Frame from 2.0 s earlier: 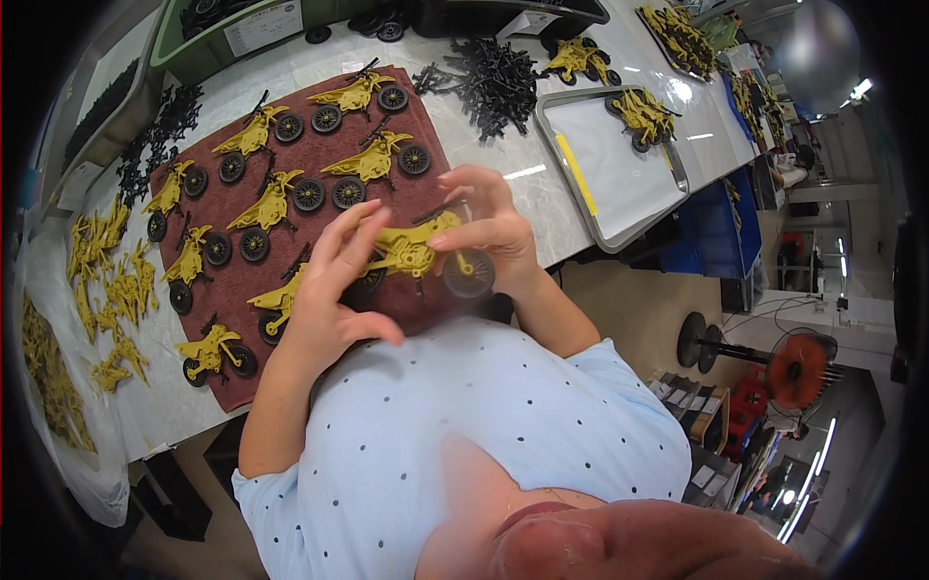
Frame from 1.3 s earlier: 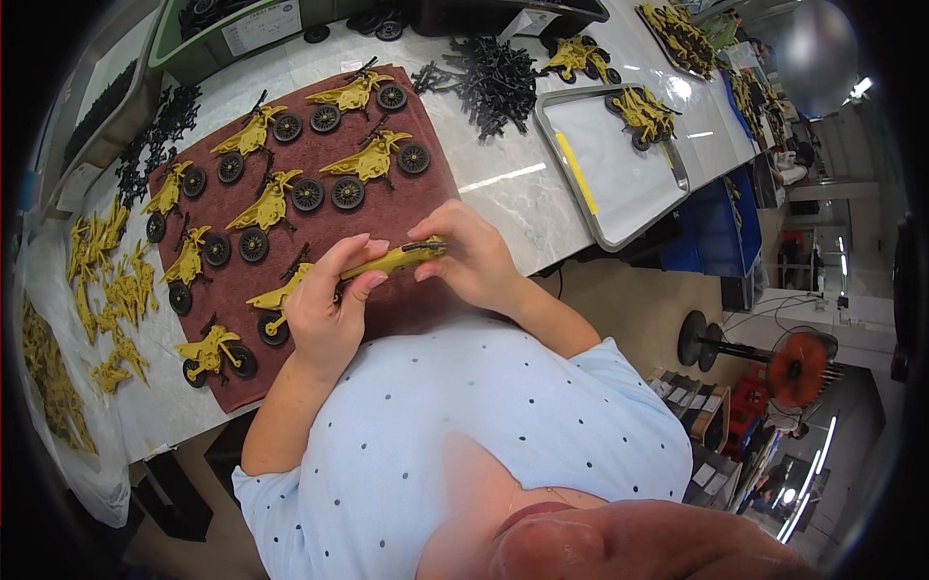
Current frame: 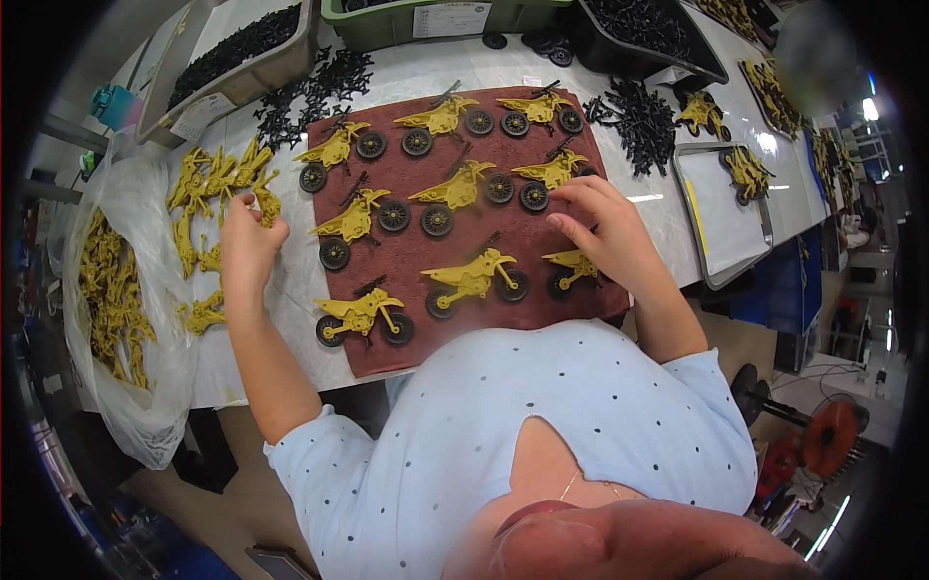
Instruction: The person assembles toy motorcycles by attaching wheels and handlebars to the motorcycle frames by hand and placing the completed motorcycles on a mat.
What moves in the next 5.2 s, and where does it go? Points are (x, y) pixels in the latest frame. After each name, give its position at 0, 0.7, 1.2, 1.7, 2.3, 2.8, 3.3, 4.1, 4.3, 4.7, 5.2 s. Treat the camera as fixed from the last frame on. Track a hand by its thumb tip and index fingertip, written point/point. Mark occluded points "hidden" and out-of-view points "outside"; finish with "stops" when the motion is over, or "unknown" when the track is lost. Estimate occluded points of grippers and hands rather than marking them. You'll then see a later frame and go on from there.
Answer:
yellow toy motorcycle: (354, 220) (354, 220) (358, 225) (357, 208) (349, 213) (347, 211) (350, 203) (355, 189) (351, 198) (354, 198) (347, 211)
yellow motorcycle body half: (266, 204) (368, 208) (362, 216) hidden hidden hidden hidden hidden hidden hidden hidden
left hand: (275, 223)/(250, 202) (352, 239)/(353, 200) (347, 240)/(350, 206) (356, 246)/(355, 214) (347, 223)/(342, 201) (349, 223)/(343, 201) (351, 221)/(345, 206) (349, 212)/(341, 190) (354, 214)/(347, 185) (352, 219)/(343, 191) (333, 232)/(326, 176)
right hand: (555, 219)/(557, 195) (392, 208)/(379, 175) (381, 214)/(367, 187) (393, 232)/(362, 206) (363, 209)/(360, 204) (372, 215)/(351, 204) (386, 218)/(362, 213) (380, 197)/(354, 155) (382, 199)/(360, 163) (387, 191)/(357, 177) (390, 163)/(361, 133)

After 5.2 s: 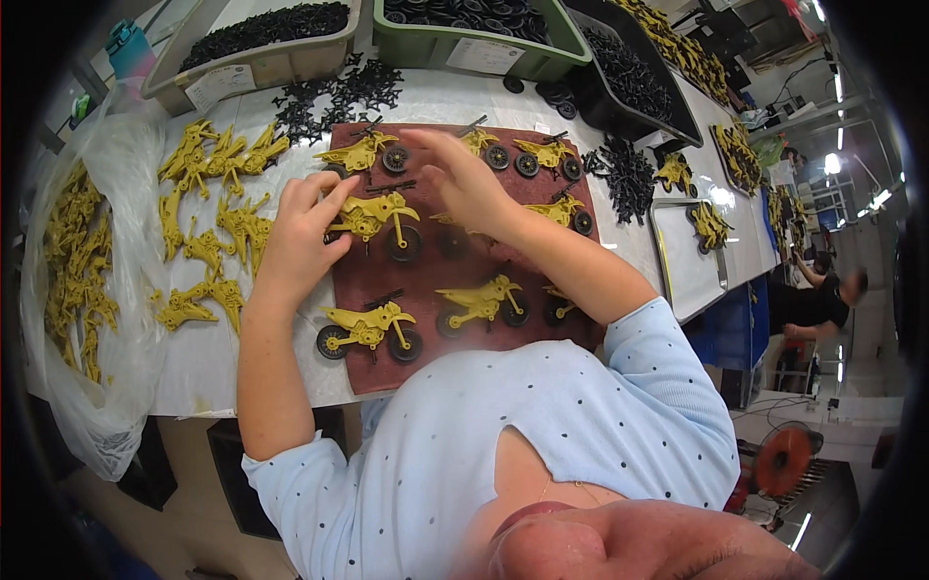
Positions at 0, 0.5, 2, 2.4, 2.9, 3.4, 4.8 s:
yellow toy motorcycle: (370, 217) (362, 204) (389, 226) (371, 212) (376, 224) (370, 230) (347, 242)
left hand: (345, 238)/(354, 178) (339, 224)/(335, 159) (377, 243)/(381, 217) (362, 229)/(363, 204) (355, 239)/(362, 216) (341, 270)/(365, 238) (415, 189)/(440, 171)
right hand: (417, 179)/(399, 143) (392, 204)/(383, 177) (385, 197)/(385, 217) (414, 176)/(396, 187) (381, 242)/(377, 207) (468, 181)/(455, 166) (494, 132)/(454, 172)

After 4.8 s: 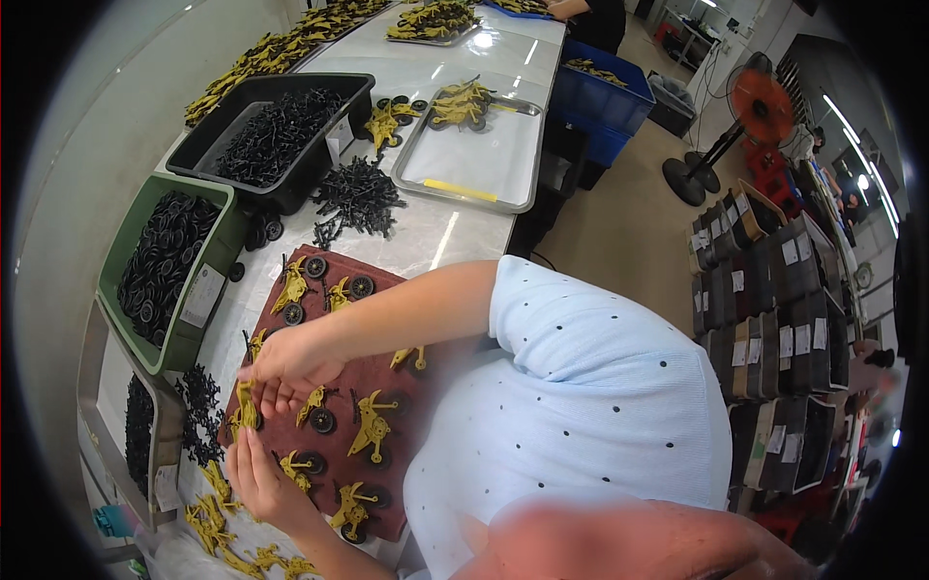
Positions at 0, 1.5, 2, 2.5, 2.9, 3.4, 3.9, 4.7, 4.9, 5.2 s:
yellow toy motorcycle: (312, 406) (312, 406) (312, 406) (302, 394) (304, 391) (302, 397) (291, 404) (281, 391) (291, 390) (301, 395)
yellow motorcycle body half: (247, 407) (309, 378) (307, 378) (308, 385) (310, 384) hidden hidden hidden hidden hidden
left hand: (259, 450)/(251, 432) (323, 400)/(300, 393) (323, 401)/(302, 394) (321, 406)/(302, 402) (326, 404)/(307, 400) (323, 400)/(307, 403) (305, 410)/(287, 402) (285, 415)/(273, 408) (298, 409)/(281, 398) (313, 414)/(289, 403)
right hand: (236, 374)/(261, 409) (304, 374)/(293, 354) (312, 374)/(297, 355) (314, 376)/(299, 361) (315, 376)/(301, 363) (323, 382)/(300, 381) (301, 393)/(301, 388) (301, 397)/(264, 376) (314, 384)/(288, 377) (328, 394)/(295, 385)

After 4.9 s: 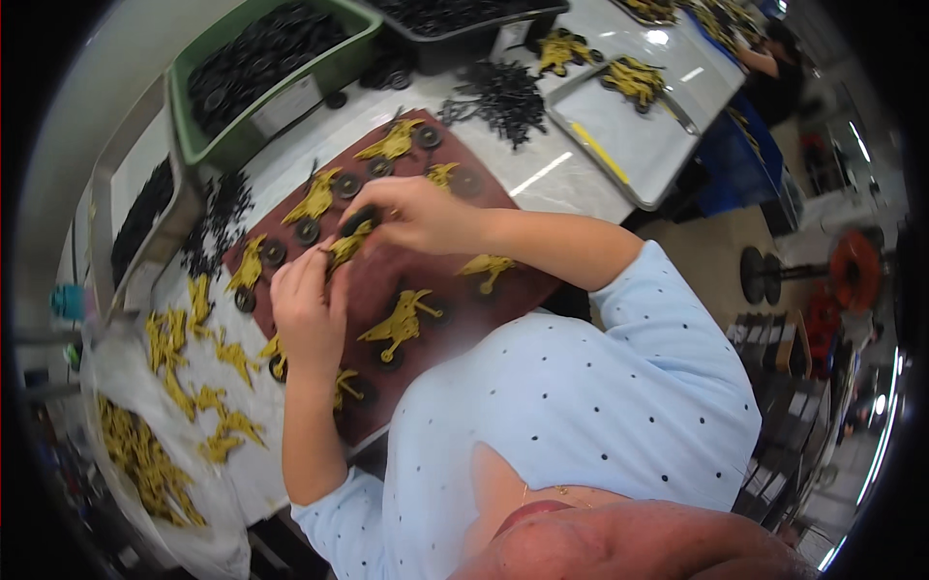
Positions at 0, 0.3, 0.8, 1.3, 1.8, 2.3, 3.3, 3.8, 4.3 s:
yellow toy motorcycle: (348, 244) (355, 256) (343, 264) (323, 270) (330, 271) (341, 267) (349, 255) stops
yellow motorcycle body half: (234, 355) (234, 355) (234, 355) (234, 355) (234, 355) (234, 355) (228, 353) (432, 180) (434, 183)
left hand: (338, 265)/(327, 245) (354, 280)/(337, 256) (354, 286)/(323, 251) (309, 278)/(310, 257) (320, 274)/(315, 255) (346, 284)/(324, 253) (241, 365)/(222, 358) (429, 206)/(423, 178) (431, 209)/(424, 193)
right hand: (370, 249)/(348, 227) (380, 267)/(352, 240) (375, 261)/(349, 242) (383, 229)/(352, 189) (360, 267)/(357, 238) (344, 234)/(361, 248) (391, 153)/(391, 141) (433, 177)/(436, 159) (433, 184)/(437, 162)

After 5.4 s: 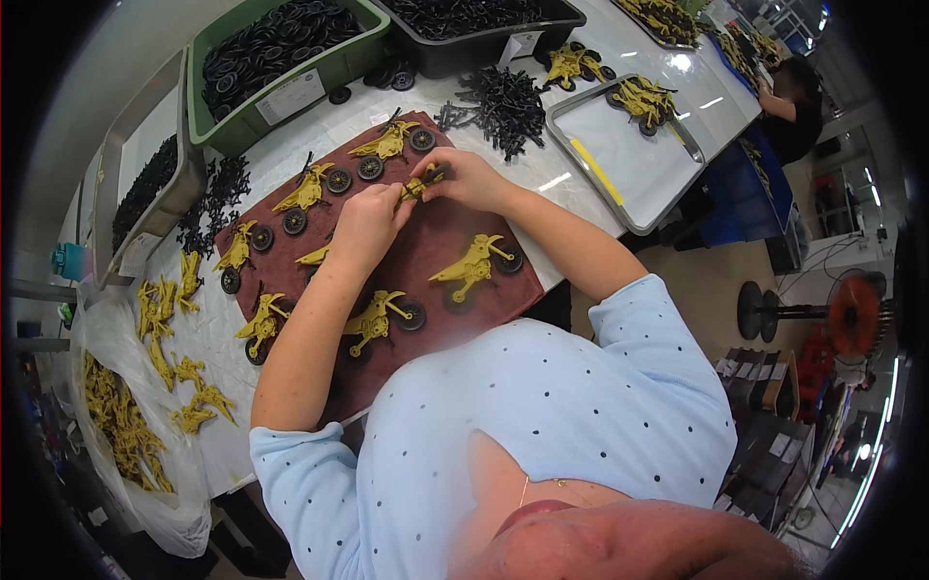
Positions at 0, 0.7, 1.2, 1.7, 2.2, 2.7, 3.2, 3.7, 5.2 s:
yellow toy motorcycle: (418, 186) (424, 184) (429, 190) (428, 184) (431, 213) (437, 225) (386, 221) (394, 244) (419, 225)
yellow motorcycle body half: (189, 278) (189, 278) (189, 278) (189, 278) (189, 278) (189, 278) (189, 278) (189, 278) (197, 296)
left hand: (410, 202)/(398, 195) (414, 205)/(403, 200) (432, 215)/(420, 209) (426, 213)/(420, 205) (430, 235)/(429, 200) (427, 258)/(415, 207) (370, 239)/(358, 213) (385, 259)/(378, 237) (190, 305)/(191, 294)
right hand: (426, 197)/(416, 175) (430, 205)/(422, 167) (442, 211)/(449, 203) (443, 204)/(451, 190) (446, 232)/(437, 197) (440, 251)/(436, 215) (445, 205)/(424, 157) (428, 229)/(418, 211) (450, 195)/(454, 173)

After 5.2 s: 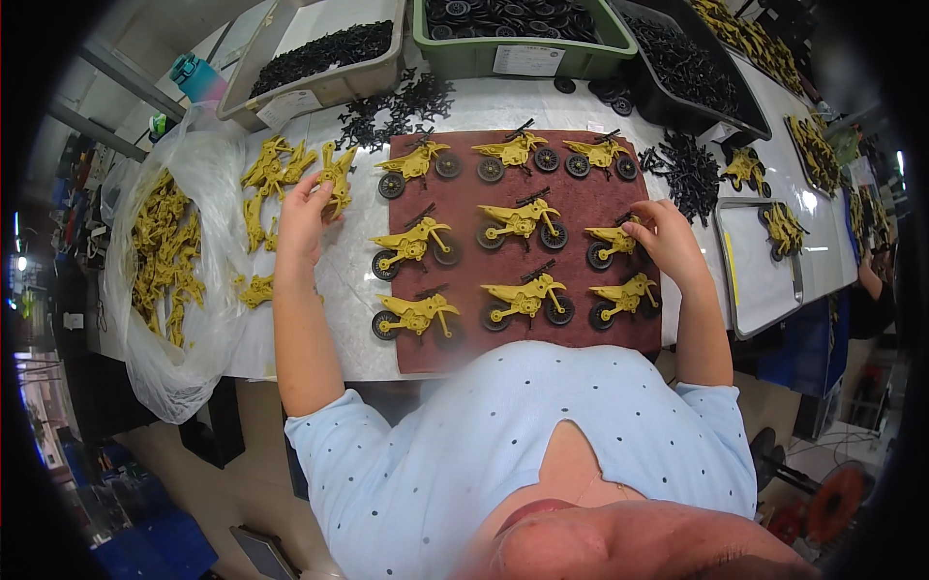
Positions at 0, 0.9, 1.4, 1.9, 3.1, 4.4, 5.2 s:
yellow motorcycle body half: (335, 178) (330, 228) stops
yellow motorcycle body half: (284, 244) (284, 244) (278, 233) (272, 222) (423, 153) hidden hidden
left hand: (324, 183)/(327, 174) (259, 265)/(256, 249) (296, 232)/(268, 234) (283, 216)/(266, 205) (409, 175)/(415, 154) (409, 165)/(405, 156) (418, 175)/(412, 150)
right hand: (627, 226)/(636, 209) (634, 230)/(640, 214) (619, 229)/(624, 213) (587, 205)/(591, 189) (431, 149)/(442, 139) (427, 156)/(412, 147) (445, 160)/(429, 136)

